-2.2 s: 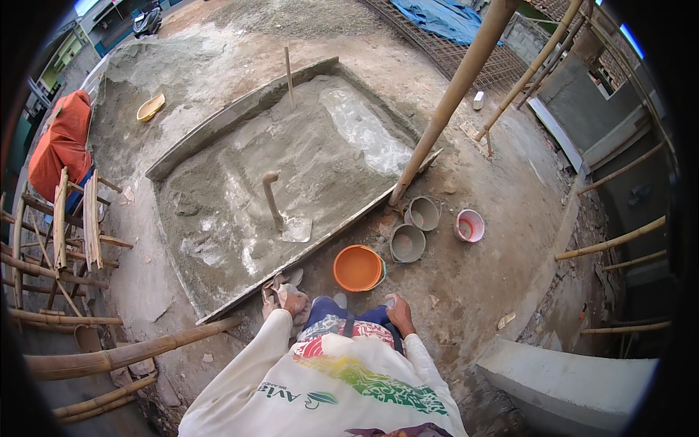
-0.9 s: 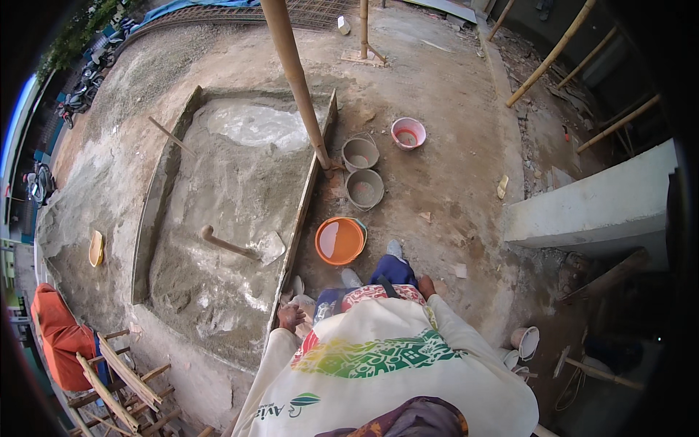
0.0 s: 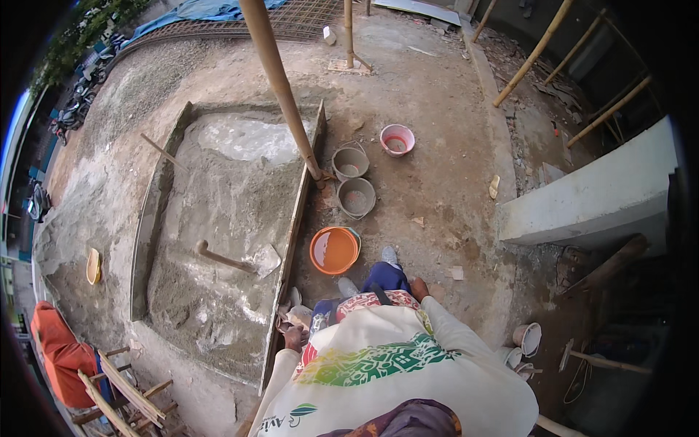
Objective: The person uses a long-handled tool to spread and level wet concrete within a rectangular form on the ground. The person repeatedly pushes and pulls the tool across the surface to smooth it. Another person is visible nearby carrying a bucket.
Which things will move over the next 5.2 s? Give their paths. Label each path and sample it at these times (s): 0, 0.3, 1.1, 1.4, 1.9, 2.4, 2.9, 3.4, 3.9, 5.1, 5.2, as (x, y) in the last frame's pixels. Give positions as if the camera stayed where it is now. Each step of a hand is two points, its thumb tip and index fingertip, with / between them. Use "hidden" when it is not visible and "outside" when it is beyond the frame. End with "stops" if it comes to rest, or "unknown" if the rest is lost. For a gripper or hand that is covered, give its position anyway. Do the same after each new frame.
hoe with long wooden handle: (233, 261) (233, 261) (233, 261) (233, 261) (233, 261) (233, 261) (233, 261) (233, 261) (228, 260) (345, 255) (361, 258)
left hand: (300, 324)/(302, 326) (298, 306)/(302, 309) (313, 315)/(316, 319) (307, 314)/(306, 315) (308, 311)/(306, 314) (314, 319)/(314, 317) (305, 340)/(306, 343) (212, 267)/(207, 276) (204, 249)/(211, 251) (300, 275)/(301, 277) (317, 277)/(317, 279)
right hand: (406, 280)/(408, 283) (413, 283)/(410, 284) (416, 273)/(414, 274) (410, 278)/(408, 277) (413, 279)/(413, 268) (414, 280)/(412, 276) (410, 279)/(407, 273) (424, 289)/(423, 282) (400, 306)/(401, 301) (440, 299)/(441, 293) (444, 296)/(444, 290)

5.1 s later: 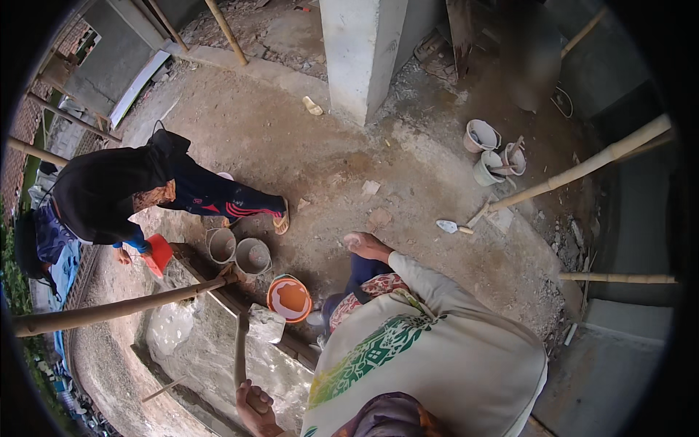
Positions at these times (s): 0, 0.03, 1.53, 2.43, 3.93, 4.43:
hoe with long wooden handle: (241, 347) (248, 339) hidden (244, 76) (101, 232) (116, 260)
left hand: (241, 385)/(246, 383) (245, 379)/(250, 376) (270, 122)/(272, 125) (198, 169)/(203, 172) (101, 221)/(106, 218) (118, 246)/(124, 255)
right hand: (355, 251)/(353, 243) (352, 248)/(349, 241) (397, 126)/(397, 124) (256, 59)/(260, 60) (100, 211)/(99, 215) (113, 245)/(112, 246)

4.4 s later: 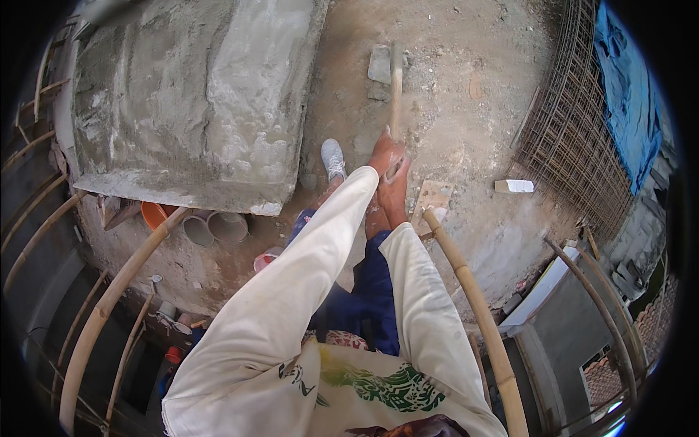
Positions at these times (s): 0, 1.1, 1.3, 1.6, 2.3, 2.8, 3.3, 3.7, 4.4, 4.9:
hoe with long wooden handle: (395, 109) (388, 174) (372, 177) (357, 157) (281, 185) (283, 149) (345, 212) (326, 196) (305, 190) (297, 190)
left hand: (404, 143)/(385, 124) (392, 220)/(376, 194) (387, 223)/(368, 201) (378, 177)/(371, 176) (260, 144)/(269, 147) (273, 141)/(275, 143) (336, 207)/(337, 207) (325, 188)/(327, 188) (305, 173)/(312, 176) (303, 179)/(305, 179)
right hand: (381, 168)/(403, 153) (375, 247)/(390, 235) (375, 255)/(390, 237) (367, 213)/(377, 184) (371, 275)/(350, 223) (411, 167)/(394, 153) (455, 136)/(437, 128) (344, 158)/(333, 157) (318, 143)/(309, 144) (301, 151)/(297, 153)

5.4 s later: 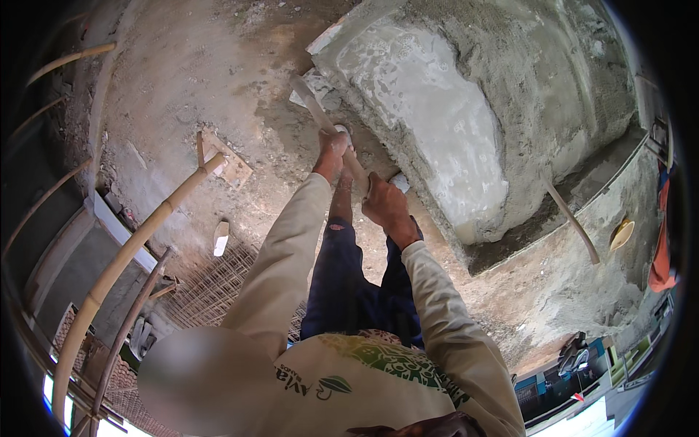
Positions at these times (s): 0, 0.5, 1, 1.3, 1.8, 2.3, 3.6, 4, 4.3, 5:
hoe with long wooden handle: (331, 129) (353, 163) (376, 167) (369, 182) (338, 207) (402, 279) (450, 247) (445, 240) (425, 206) (456, 242)
left hand: (346, 133)/(339, 128) (371, 163)/(367, 163) (403, 174)/(396, 171) (390, 177)/(389, 177) (346, 205)/(349, 210) (374, 217)/(374, 223) (433, 213)/(433, 222) (449, 233)/(446, 234) (422, 185)/(417, 187) (452, 235)/(448, 235)
right hand: (368, 197)/(373, 184) (392, 228)/(397, 218) (427, 226)/(426, 215) (422, 225)/(420, 217) (351, 260)/(352, 241) (464, 349)/(462, 342) (499, 295)/(497, 289) (475, 314)/(478, 311) (435, 282)/(438, 278) (451, 316)/(453, 314)

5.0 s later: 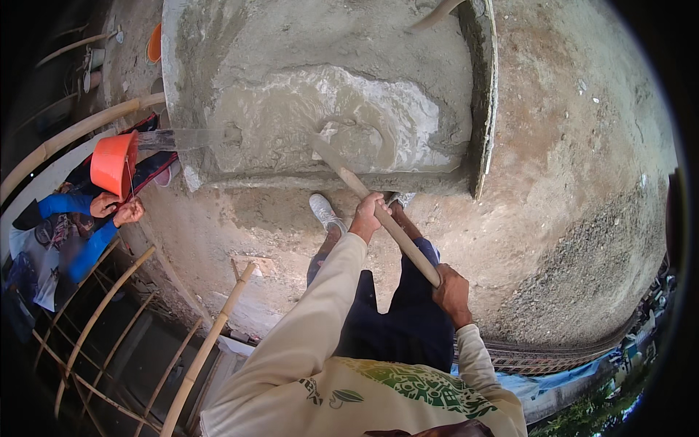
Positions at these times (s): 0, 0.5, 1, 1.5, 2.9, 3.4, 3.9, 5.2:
hoe with long wooden handle: (369, 199) (329, 135) (334, 168) (355, 123) (364, 160) (318, 152) (295, 184) (367, 171)
left hand: (380, 191)/(375, 195) (340, 130)/(337, 136) (344, 177)/(340, 179) (369, 142)/(366, 146) (370, 169)/(366, 172) (325, 156)/(319, 158) (307, 179)/(304, 180) (370, 179)/(363, 178)
right hand: (438, 278)/(437, 275) (370, 222)/(375, 220) (326, 269)/(329, 267) (357, 233)/(359, 230) (330, 260)/(334, 252) (322, 255)/(325, 248) (288, 274)/(297, 267) (319, 267)/(324, 260)

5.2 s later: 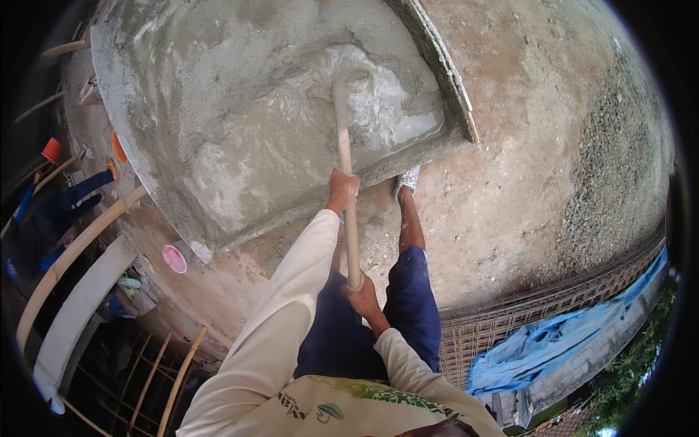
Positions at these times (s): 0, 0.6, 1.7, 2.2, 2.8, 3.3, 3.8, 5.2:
hoe with long wooden handle: (346, 169) (378, 110) (386, 163) (321, 198) (329, 174) (281, 220) (219, 207) (222, 216)
left hand: (355, 176)/(349, 179) (397, 125)/(390, 126) (393, 166)/(392, 169) (325, 198)/(319, 194) (343, 168)/(337, 162) (290, 221)/(286, 218) (231, 219)/(231, 221) (230, 211)/(230, 214)
right hand: (343, 287)/(346, 278) (400, 229)/(402, 222) (362, 277)/(367, 267) (292, 311)/(298, 306) (288, 261)/(291, 261) (247, 308)/(249, 301) (267, 298)/(266, 289) (265, 280)/(268, 274)

